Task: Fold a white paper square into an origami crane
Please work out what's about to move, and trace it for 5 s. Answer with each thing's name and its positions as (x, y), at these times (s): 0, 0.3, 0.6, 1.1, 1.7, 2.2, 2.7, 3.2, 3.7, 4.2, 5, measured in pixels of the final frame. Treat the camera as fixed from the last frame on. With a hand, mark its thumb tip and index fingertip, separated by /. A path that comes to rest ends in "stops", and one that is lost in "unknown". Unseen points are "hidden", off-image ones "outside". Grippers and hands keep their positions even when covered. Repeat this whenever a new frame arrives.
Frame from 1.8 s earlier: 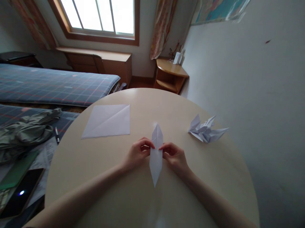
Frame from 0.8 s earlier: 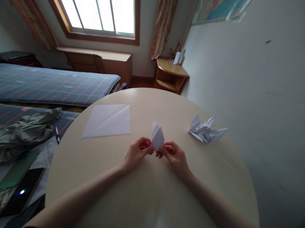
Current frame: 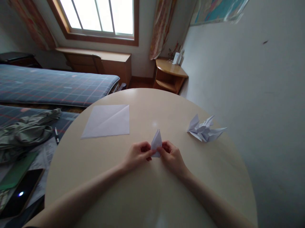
white paper origami crane: (156, 144) (157, 145) (156, 146) (154, 146) (155, 143) (158, 141) (160, 141) (160, 140) (157, 143) (156, 151) (157, 155)
left hand: (157, 151)/(151, 154) (156, 148)/(152, 153) (155, 146)/(153, 151) (154, 146)/(151, 152) (155, 149)/(149, 140) (157, 153)/(153, 145) (157, 156)/(154, 147) (154, 149)/(155, 148) (152, 150)/(153, 143) (155, 147)/(153, 142) (156, 152)/(156, 156)
right hand: (157, 147)/(158, 147) (158, 146)/(159, 149) (158, 147)/(157, 149) (154, 154)/(155, 149) (161, 147)/(160, 146) (159, 148)/(157, 145) (158, 150)/(158, 148) (159, 148)/(159, 146) (161, 147)/(160, 142) (159, 150)/(160, 145) (160, 163)/(156, 154)

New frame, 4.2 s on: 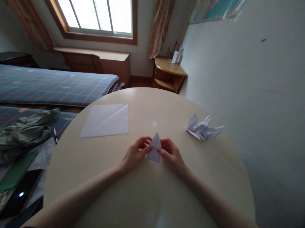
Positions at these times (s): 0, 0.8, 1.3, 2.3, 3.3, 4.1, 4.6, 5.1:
white paper origami crane: (155, 149) (156, 154) (155, 155) (155, 157) (154, 156) (153, 183) (155, 167) (156, 161)
left hand: (153, 146)/(151, 141) (155, 151)/(154, 155) (152, 149)/(153, 155) (151, 154)/(148, 160) (151, 151)/(148, 162) (151, 191)/(151, 190) (156, 168)/(150, 171) (146, 160)/(143, 162)
right hand: (158, 149)/(159, 144) (158, 162)/(155, 153) (160, 153)/(155, 153) (158, 150)/(159, 160) (159, 151)/(158, 160) (155, 186)/(164, 187) (160, 168)/(159, 172) (169, 163)/(168, 166)

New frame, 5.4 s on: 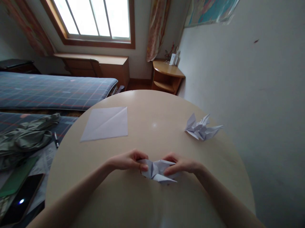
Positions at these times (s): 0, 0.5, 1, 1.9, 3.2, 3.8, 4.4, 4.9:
white paper origami crane: (157, 171) (156, 178) (158, 170) (154, 149) (152, 151) (153, 151) (154, 154) (153, 156)
left hand: (150, 170)/(143, 171) (154, 184)/(150, 183) (152, 172)/(153, 180) (153, 151)/(155, 160) (151, 154)/(153, 153) (149, 153)/(152, 154) (152, 155)/(153, 158) (154, 156)/(155, 153)
right hand: (165, 176)/(163, 175) (161, 179)/(161, 182) (171, 173)/(166, 179) (174, 148)/(167, 135) (161, 151)/(158, 150) (161, 151)/(159, 147) (161, 154)/(160, 157) (160, 153)/(162, 156)

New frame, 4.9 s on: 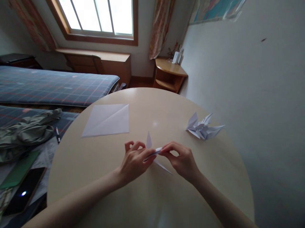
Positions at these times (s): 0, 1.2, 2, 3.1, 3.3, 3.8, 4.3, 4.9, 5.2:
white paper origami crane: (154, 154) (154, 156) (155, 156) (157, 155) (160, 154) (159, 156) (158, 154) (157, 164) (158, 168)
left hand: (155, 153)/(155, 151) (155, 155)/(155, 157) (154, 150)/(154, 151) (150, 162)/(147, 143) (158, 166)/(156, 159) (155, 159)/(156, 156) (152, 154)/(155, 154) (159, 163)/(157, 162) (158, 160)/(157, 162)
right hand: (161, 151)/(163, 153) (163, 153)/(160, 156) (165, 154)/(162, 153) (166, 146)/(165, 149) (164, 148)/(165, 151) (162, 149)/(165, 154) (165, 154)/(164, 149) stops

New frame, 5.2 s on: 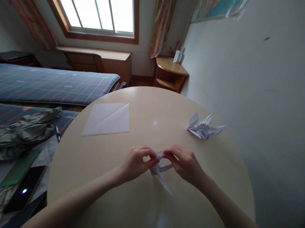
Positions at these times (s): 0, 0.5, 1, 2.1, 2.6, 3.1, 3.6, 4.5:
white paper origami crane: (159, 167) (160, 171) (161, 171) (161, 159) (162, 159) (161, 158) (161, 162) (162, 165)
left hand: (159, 160)/(157, 162) (159, 163)/(158, 159) (160, 163)/(158, 164) (155, 155)/(156, 155) (154, 155)/(156, 156) (154, 154)/(156, 156) (151, 156)/(156, 157) (152, 160)/(151, 163)
right hand: (164, 153)/(163, 158) (164, 156)/(164, 152) (170, 151)/(160, 140) (156, 156)/(158, 157) (157, 156)/(159, 157) (157, 155)/(159, 157) (156, 163)/(156, 162) (156, 161)/(156, 161)

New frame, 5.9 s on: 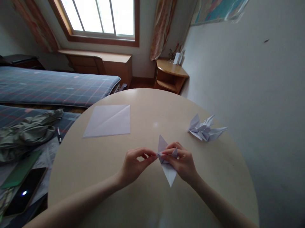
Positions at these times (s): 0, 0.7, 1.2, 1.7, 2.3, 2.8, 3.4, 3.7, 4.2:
white paper origami crane: (166, 160) (167, 161) (163, 157) (166, 148) (204, 139) (210, 151) (198, 142) (196, 139) (198, 137)
left hand: (156, 157)/(155, 157) (158, 160)/(156, 159) (154, 152)/(153, 157) (159, 151)/(156, 144) (192, 137)/(182, 143) (195, 147)/(192, 153) (183, 132)/(181, 136) (186, 125)/(183, 126) (176, 123)/(173, 119)
right hand: (161, 154)/(160, 154) (160, 155)/(163, 161) (183, 142)/(170, 136) (173, 142)/(178, 152) (222, 141)/(220, 153) (226, 144)/(232, 155) (216, 143)/(220, 154) (213, 143)/(214, 153) (240, 137)/(234, 134)

